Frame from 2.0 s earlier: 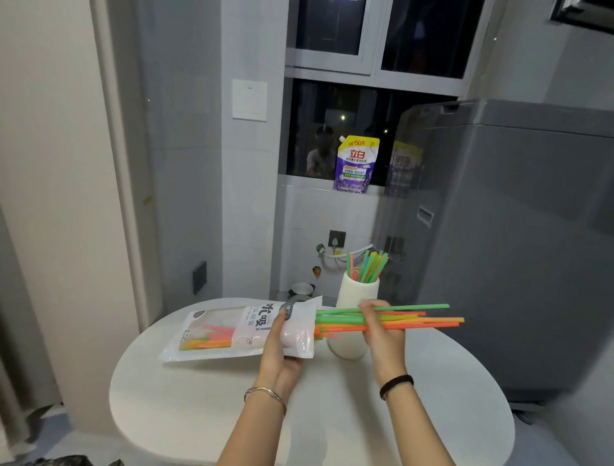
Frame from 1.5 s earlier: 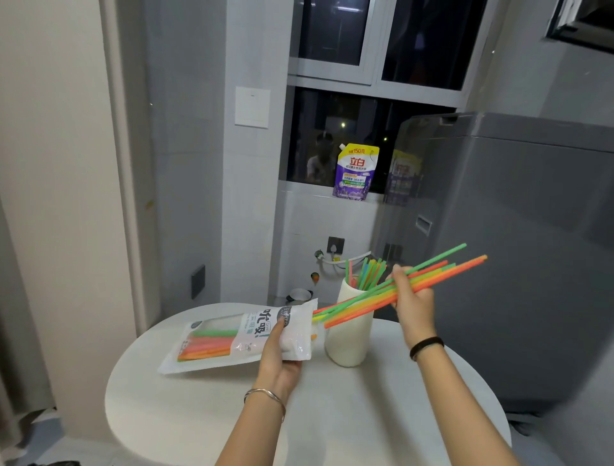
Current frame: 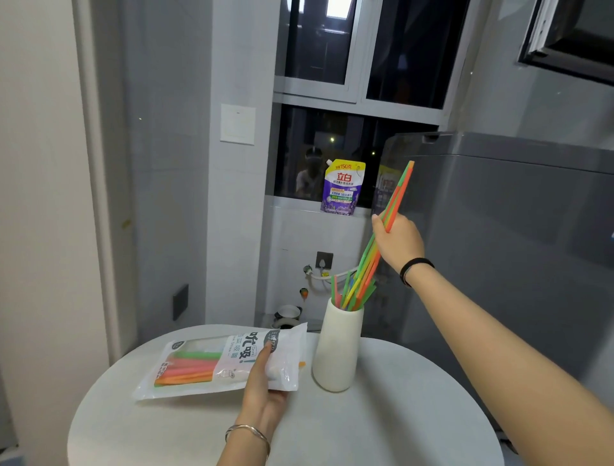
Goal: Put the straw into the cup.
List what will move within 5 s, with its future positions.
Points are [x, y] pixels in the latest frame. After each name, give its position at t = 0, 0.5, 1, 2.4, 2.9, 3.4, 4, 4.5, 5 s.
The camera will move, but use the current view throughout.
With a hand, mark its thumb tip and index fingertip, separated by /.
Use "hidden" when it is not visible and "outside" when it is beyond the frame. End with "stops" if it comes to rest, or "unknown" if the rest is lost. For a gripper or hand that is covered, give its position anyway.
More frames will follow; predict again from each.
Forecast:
white plastic straw bag: [224, 363] [222, 362] [224, 361] [226, 360] [256, 304] [209, 346] [217, 362] [225, 363] [222, 368]
bunch of orange, green and yellow straws: [382, 235] [367, 254] [357, 281] [351, 299] stops
bunch of pink and green straws: hidden hidden hidden hidden hidden [242, 353] [306, 359] [354, 360] [422, 307]
left hand: [277, 342]/[277, 339] [276, 343]/[275, 339] [277, 342]/[276, 339] [280, 341]/[280, 336] [313, 345]/[299, 334] [273, 341]/[266, 337] [273, 347]/[271, 343] [283, 348]/[280, 344] [277, 344]/[274, 341]
right hand: [375, 212]/[376, 231] [355, 240]/[360, 256] [345, 251]/[351, 264] [351, 300]/[352, 292] [325, 356]/[306, 348] [313, 357]/[311, 362] [329, 346]/[328, 363] [335, 342]/[324, 354] [409, 291]/[394, 305]

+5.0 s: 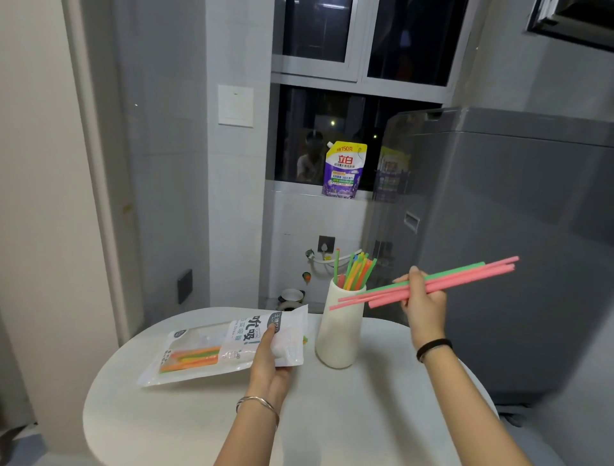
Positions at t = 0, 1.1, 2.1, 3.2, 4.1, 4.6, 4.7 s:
white plastic straw bag: [228, 346] [228, 343] [222, 336] [213, 328] [199, 341] [207, 343] [207, 343]
bunch of pink and green straws: [424, 284] [362, 265] [354, 277] hidden hidden hidden hidden
bunch of orange, green and pink straws: hidden hidden hidden [240, 342] [310, 341] [351, 341] [355, 341]
left hand: [281, 323]/[278, 321] [279, 322]/[275, 318] [279, 318]/[276, 313] [273, 329]/[266, 327] [262, 326]/[262, 329] [269, 330]/[266, 330] [271, 332]/[268, 332]
right hand: [411, 268]/[395, 283] [342, 255]/[348, 261] [358, 295]/[349, 290] [301, 340]/[294, 348] [350, 324]/[348, 336] [355, 324]/[345, 338] [350, 322]/[345, 338]

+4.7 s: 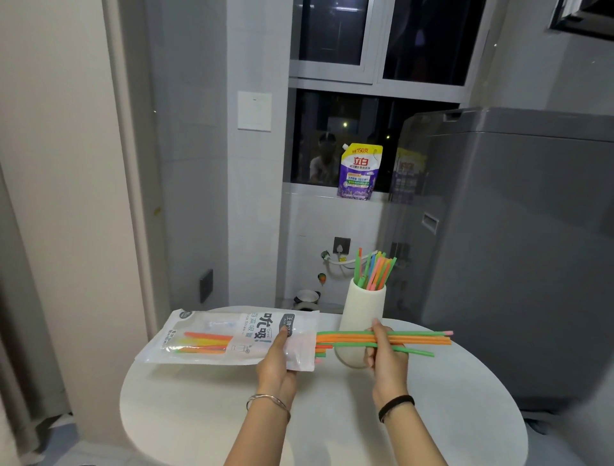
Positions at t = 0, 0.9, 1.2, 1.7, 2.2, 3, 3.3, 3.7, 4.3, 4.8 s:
white plastic straw bag: [233, 339] [241, 338] [240, 337] [242, 339] [244, 338] [241, 319] [272, 283] [237, 304] [233, 335] [235, 337]
bunch of orange, green and pink straws: [376, 340] [438, 236] [431, 225] [389, 234] [370, 276] stops
bunch of red, orange and blue straws: hidden [261, 341] [260, 342] [261, 342] [263, 340] [262, 331] [287, 309] [269, 328] [309, 342] [350, 342]
left hand: [294, 329]/[290, 330] [297, 325]/[290, 325] [294, 324]/[286, 323] [296, 325]/[291, 325] [299, 327]/[291, 327] [302, 322]/[294, 322] [321, 318]/[310, 315] [297, 321]/[286, 319] [292, 324]/[285, 322] [293, 328]/[289, 326]
right hand: [372, 321]/[367, 336] [405, 236]/[396, 255] [401, 226]/[394, 246] [363, 248]/[374, 254] [368, 243]/[363, 246] [347, 329]/[330, 330] [333, 349]/[316, 345] [324, 346]/[320, 358] [340, 328]/[339, 343] [349, 322]/[344, 339]

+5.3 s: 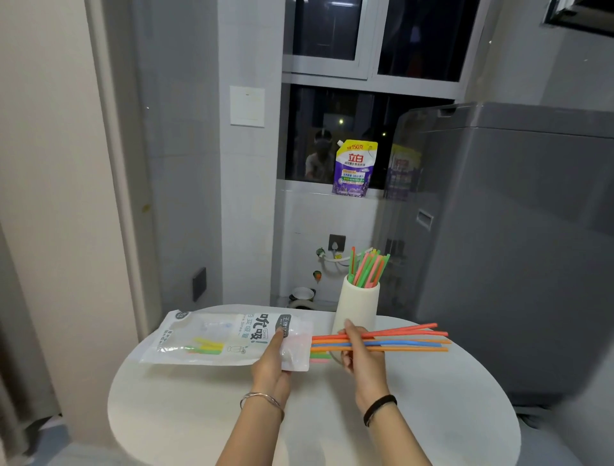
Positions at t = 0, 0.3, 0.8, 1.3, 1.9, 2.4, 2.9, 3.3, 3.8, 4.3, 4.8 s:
white plastic straw bag: [230, 340] [245, 338] [251, 341] [236, 340] stops
bunch of red, orange and blue straws: [372, 340] [390, 336] [442, 227] [405, 227] [392, 224] [389, 225] [381, 231] [373, 248] [365, 266] [364, 272] [362, 274]
left hand: [288, 329]/[283, 328] [296, 325]/[288, 324] [301, 325]/[293, 325] [292, 324]/[282, 322] stops
right hand: [345, 322]/[340, 335] [352, 317]/[344, 337] [408, 222]/[396, 241] [380, 227]/[379, 249] [370, 225]/[378, 247] [370, 226]/[378, 246] [354, 239]/[366, 246] [356, 235]/[353, 249] [360, 225]/[357, 226] [353, 228]/[375, 190] [351, 249]/[363, 221]

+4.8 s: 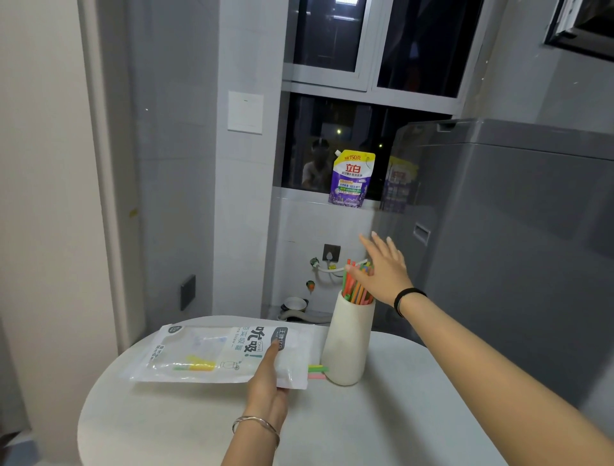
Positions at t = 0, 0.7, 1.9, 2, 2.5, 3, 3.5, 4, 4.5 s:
white plastic straw bag: [224, 356] [218, 331] [193, 334] [203, 333] [211, 349] [222, 352] [232, 351] [242, 348] [234, 351]
bunch of yellow, green and pink straws: [252, 368] [254, 357] [298, 357] [309, 358] [358, 363] [372, 359] [386, 335] [405, 237] [382, 242]
left hand: [282, 343]/[274, 340] [285, 337]/[276, 336] [252, 333]/[241, 333] [260, 336]/[250, 335] [250, 340]/[252, 341] [255, 347]/[254, 343] [265, 344]/[265, 341] [271, 338]/[269, 336] [263, 340]/[260, 339]
right hand: [347, 264]/[360, 235] [336, 354]/[321, 353] [340, 347]/[345, 349] [335, 344]/[338, 347] [360, 345]/[348, 359] [347, 341]/[341, 357] [351, 321]/[340, 343] [379, 239]/[373, 263] [361, 241]/[361, 269]

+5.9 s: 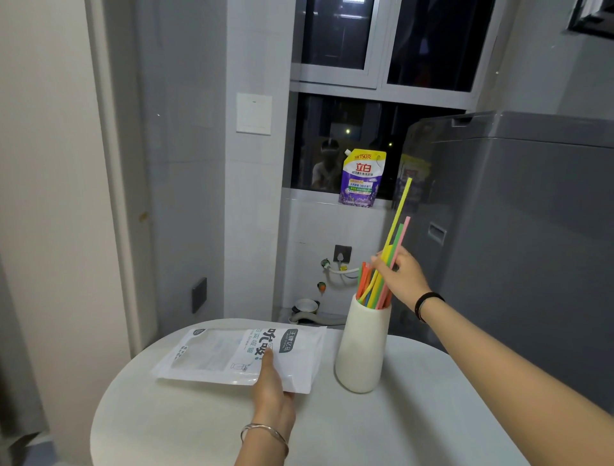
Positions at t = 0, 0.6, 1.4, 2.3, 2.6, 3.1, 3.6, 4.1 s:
bunch of yellow, green and pink straws: [382, 274] [375, 293] [375, 293] [375, 293] [375, 293] [375, 293] [375, 293] [375, 287]
right hand: [371, 255]/[375, 260] [389, 215]/[379, 218] [379, 247]/[372, 250] [377, 243]/[397, 211] [368, 270]/[366, 253] [358, 285]/[370, 251] [360, 271]/[409, 259] [362, 273]/[370, 271]

